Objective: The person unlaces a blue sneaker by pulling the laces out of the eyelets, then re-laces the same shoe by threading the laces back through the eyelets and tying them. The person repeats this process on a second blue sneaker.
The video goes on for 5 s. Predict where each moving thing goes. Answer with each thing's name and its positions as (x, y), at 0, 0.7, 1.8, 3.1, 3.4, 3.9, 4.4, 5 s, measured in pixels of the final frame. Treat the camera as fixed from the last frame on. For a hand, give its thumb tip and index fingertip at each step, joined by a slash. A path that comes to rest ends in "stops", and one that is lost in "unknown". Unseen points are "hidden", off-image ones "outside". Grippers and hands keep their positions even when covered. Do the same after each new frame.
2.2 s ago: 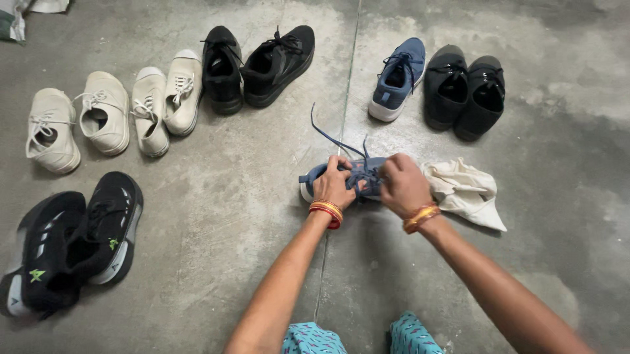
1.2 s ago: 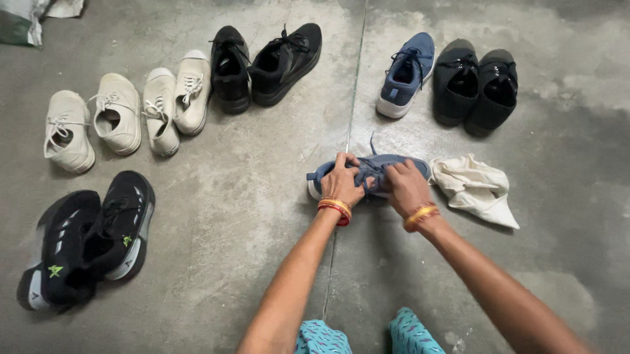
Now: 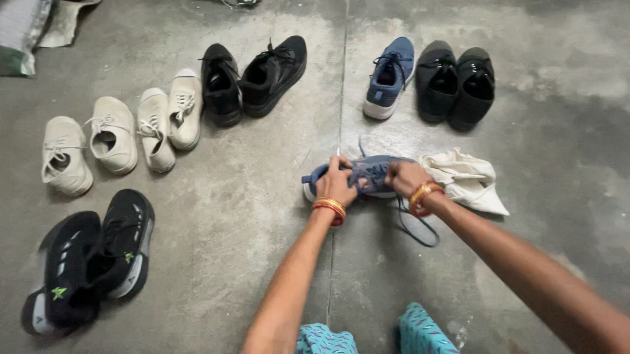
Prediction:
dark blue shoelace: (399, 200) (380, 165) (366, 174) (391, 176) (392, 170) (386, 175) (400, 191) (398, 192)
left hand: (365, 183)/(353, 179) (358, 184)/(357, 172) (356, 187)/(359, 176) (352, 183)/(357, 175) (354, 185)/(357, 175) (352, 183)/(355, 174) (354, 183)/(357, 174) (364, 181)/(358, 171)
right hand: (389, 177)/(389, 175) (427, 129)/(435, 111) (360, 162)/(371, 155) (421, 213)/(416, 215) (424, 151)/(428, 149) (404, 192)/(410, 189) (405, 176)/(407, 172) (379, 152)/(383, 159)

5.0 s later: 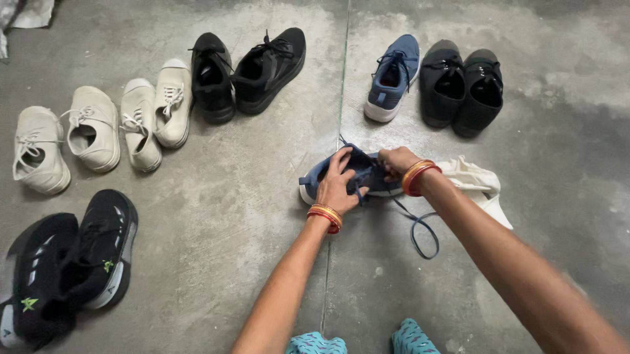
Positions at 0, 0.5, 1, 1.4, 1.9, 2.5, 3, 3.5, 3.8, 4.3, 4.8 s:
dark blue shoelace: (397, 201) (392, 174) (393, 165) (386, 156) (411, 178) (428, 175) (375, 179) (399, 166) (401, 160) (384, 163) (408, 194)
right hand: (379, 158)/(382, 166) (397, 152)/(389, 165) (437, 158)/(423, 162) (413, 166)/(416, 159) (466, 185)/(472, 182) (373, 161)/(377, 157) (375, 172)/(377, 173) (469, 176)/(467, 172) (455, 153)/(471, 147) (406, 186)/(401, 183) (463, 194)/(470, 185)

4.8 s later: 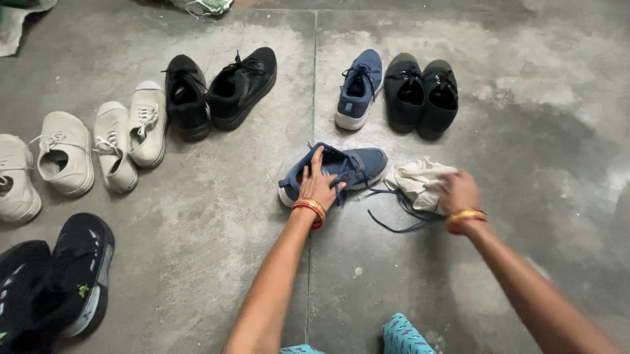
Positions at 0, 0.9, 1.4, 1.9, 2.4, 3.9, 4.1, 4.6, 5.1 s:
dark blue shoelace: (386, 194) (367, 164) (370, 196) (376, 168) (373, 185) (376, 182) (384, 202) (373, 182) (387, 200)
left hand: (345, 185)/(341, 180) (352, 197)/(346, 188) (348, 197)/(343, 187) (352, 197)/(343, 186) (351, 200)/(342, 187) (353, 196)/(353, 158) (357, 197)/(354, 159) (359, 200)/(356, 162) (354, 197)/(353, 159)
right hand: (436, 189)/(442, 181) (373, 138)/(386, 128) (350, 177)/(344, 177) (415, 147)/(410, 143) (376, 137)/(374, 134) (490, 163)/(490, 165) (417, 183)/(429, 164) (381, 191)/(382, 186) (422, 207)/(427, 199)

